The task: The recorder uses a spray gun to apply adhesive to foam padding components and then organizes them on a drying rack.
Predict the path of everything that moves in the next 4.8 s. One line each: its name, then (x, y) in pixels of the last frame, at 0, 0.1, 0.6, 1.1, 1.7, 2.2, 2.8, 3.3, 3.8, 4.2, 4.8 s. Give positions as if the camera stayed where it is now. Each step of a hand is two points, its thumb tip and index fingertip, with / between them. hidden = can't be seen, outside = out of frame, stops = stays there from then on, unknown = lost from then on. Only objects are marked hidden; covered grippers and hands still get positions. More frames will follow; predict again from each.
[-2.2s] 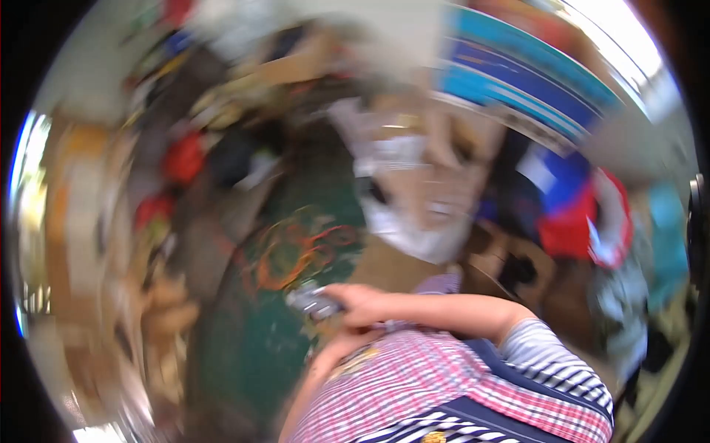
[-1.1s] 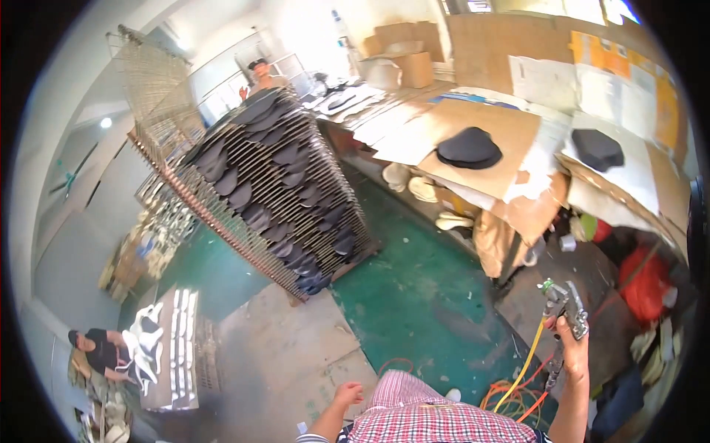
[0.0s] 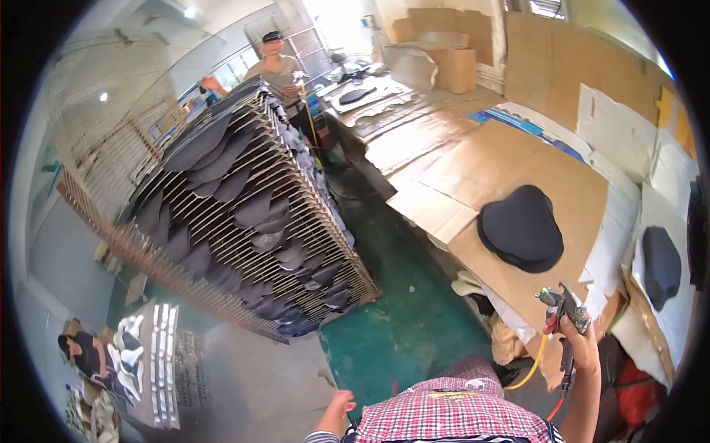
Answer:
metal spray gun with hoses: (567, 309) (567, 298) (586, 278) (577, 288) (583, 297) (592, 261) (590, 287) (607, 275) (607, 287) (601, 284) (596, 302)
black saddle-shaped foam pad: (520, 226) (520, 226) (520, 226) (520, 226) (520, 226) (520, 226) (518, 231) (520, 231) (517, 232) (525, 196) (425, 172)
left hand: (353, 391)/(353, 390) (349, 389)/(349, 388) (392, 318)/(392, 316) (396, 291)/(397, 291) (387, 259)/(388, 257) (446, 232)/(446, 231) (477, 232)/(475, 224) (478, 227)/(477, 226) (484, 226)/(479, 222) (502, 155)/(506, 151) (383, 148)/(389, 141)
right hand: (563, 320)/(556, 310) (565, 308)/(557, 299) (576, 286)/(578, 273) (562, 295)/(577, 277) (567, 304)/(582, 285) (577, 269)/(591, 251) (579, 298)/(585, 276) (593, 290)/(604, 267) (593, 301)/(606, 276) (592, 294)/(601, 275) (584, 315)/(596, 292)

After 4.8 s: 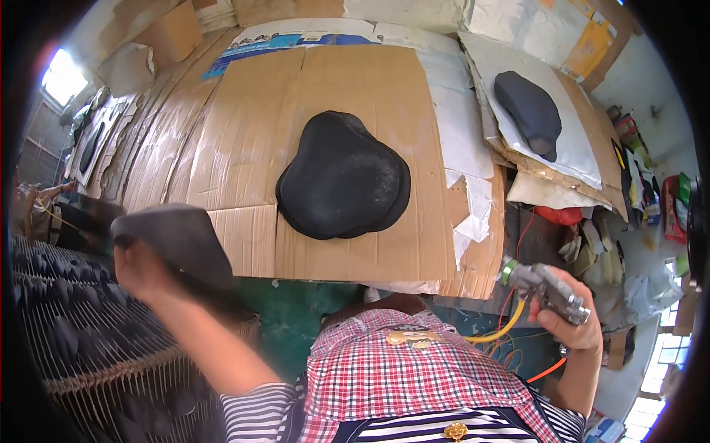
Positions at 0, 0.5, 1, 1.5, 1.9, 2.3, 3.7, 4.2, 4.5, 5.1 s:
metal spray gun with hoses: (545, 290) (519, 246) (534, 303) (537, 288) (551, 280) (548, 260) (228, 310) (181, 342) (208, 333) (474, 264)
black saddle-shaped foam pad: (180, 240) (168, 259) (171, 252) (179, 247) (183, 249) (187, 247) hidden hidden hidden hidden
left hand: (120, 243)/(118, 226) (124, 271)/(122, 256) (125, 263)/(123, 247) (129, 264)/(128, 249) (132, 263)/(131, 248) (137, 260)/(135, 242) unknown
right hand: (537, 319)/(536, 270) (503, 274)/(506, 220) (526, 328)/(526, 273) (524, 319)/(524, 265) (538, 310)/(540, 259) (538, 291)/(538, 238) (237, 328)/(230, 317) (190, 360)/(183, 345) (223, 355)/(203, 331) (461, 281)/(462, 251)

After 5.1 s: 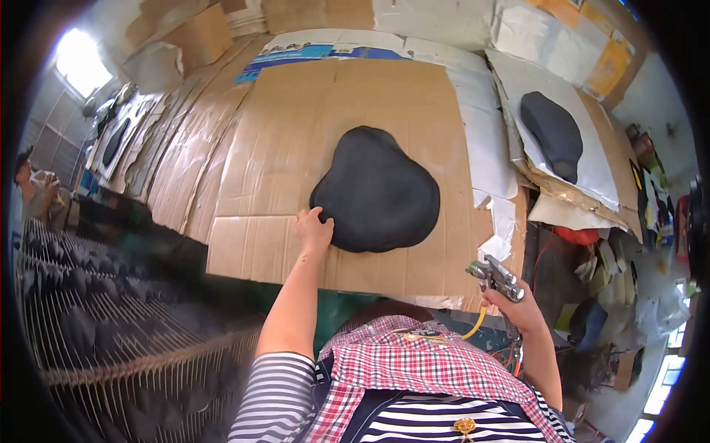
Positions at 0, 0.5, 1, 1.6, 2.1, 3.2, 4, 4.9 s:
metal spray gun with hoses: (497, 278) (463, 240) (354, 261) (258, 309) (445, 276) (520, 276) (525, 273) (553, 306)
black saddle-shaped foam pad: (375, 192) (338, 136) (33, 184) hidden hidden hidden hidden hidden
left hand: (324, 218)/(319, 213) (288, 118)/(298, 114) unknown
right hand: (485, 294)/(487, 266) (456, 259)/(453, 233) (356, 282)/(341, 261) (266, 330)/(250, 311) (438, 299)/(434, 265) (502, 299)/(509, 261) (507, 295)/(515, 260) (539, 333)/(545, 287)

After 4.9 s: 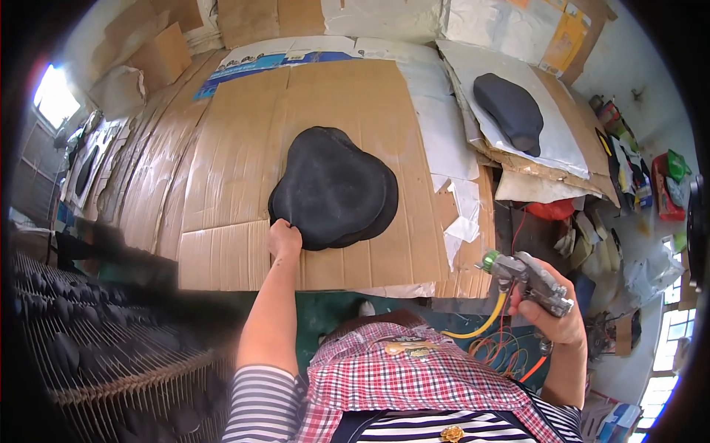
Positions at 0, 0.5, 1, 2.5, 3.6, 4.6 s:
metal spray gun with hoses: (530, 280) (538, 284) (538, 265) (180, 314) (346, 273) (454, 251)
left hand: (292, 228)/(287, 226) (294, 216)/(291, 212) (301, 213)/(292, 198) unknown
right hand: (520, 311)/(519, 261) (530, 313)/(528, 263) (526, 295)/(525, 250) (184, 333)/(182, 322) (338, 301)/(332, 263) (437, 281)/(441, 237)

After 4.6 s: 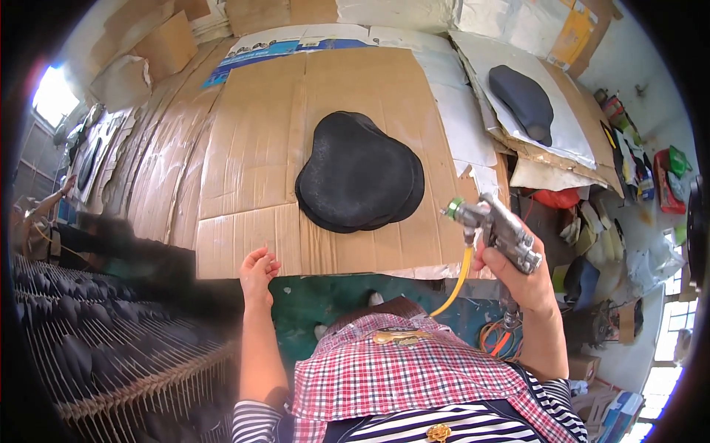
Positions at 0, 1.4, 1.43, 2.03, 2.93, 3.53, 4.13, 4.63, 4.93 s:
metal spray gun with hoses: (498, 229) (533, 217) (538, 225) (532, 252) (546, 248) (545, 242) (559, 262) (529, 215) (552, 238)
black saddle-shaped foam pad: (357, 173) (358, 172) (360, 173) (356, 175) (355, 174) (355, 119) (184, 200) (201, 237) (200, 248)
left hand: (268, 255)/(266, 249) (309, 213)/(304, 204) (309, 211)/(303, 201) (306, 206)/(301, 203) (323, 204)/(304, 195) (326, 103)/(317, 89) (133, 188)/(140, 167) (133, 246)/(136, 231) (135, 247)/(140, 234)
right hand: (485, 257)/(484, 217) (523, 241)/(522, 202) (528, 247)/(527, 210) (528, 278)/(521, 231) (538, 275)/(536, 228) (542, 269)/(536, 224) (552, 290)/(549, 244) (517, 243)/(514, 198) (541, 262)/(541, 219)

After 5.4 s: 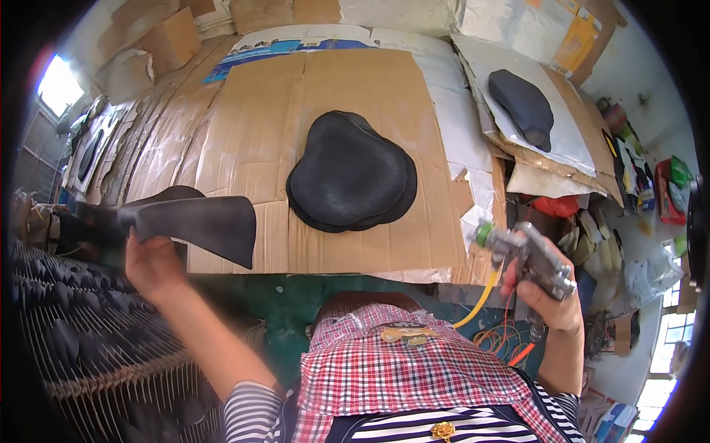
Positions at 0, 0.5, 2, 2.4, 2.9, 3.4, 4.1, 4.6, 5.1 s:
metal spray gun with hoses: (528, 256) (536, 246) (281, 232) (205, 254) (181, 260) (286, 242) (480, 243) (492, 248) (527, 282)
black saddle-shaped foam pad: (195, 220) (187, 242) hidden hidden hidden hidden hidden hidden hidden
black saddle-shaped foam pad: (349, 172) (349, 172) (349, 172) (349, 172) (349, 172) (349, 172) (358, 175) (371, 83) (189, 118)
right hand: (517, 291)/(517, 230) (517, 279)/(520, 226) (287, 250)/(273, 238) (207, 273)/(204, 260) (186, 279)/(181, 264) (283, 268)/(275, 243) (470, 257)/(470, 236) (484, 270)/(484, 236) (514, 305)/(520, 257)

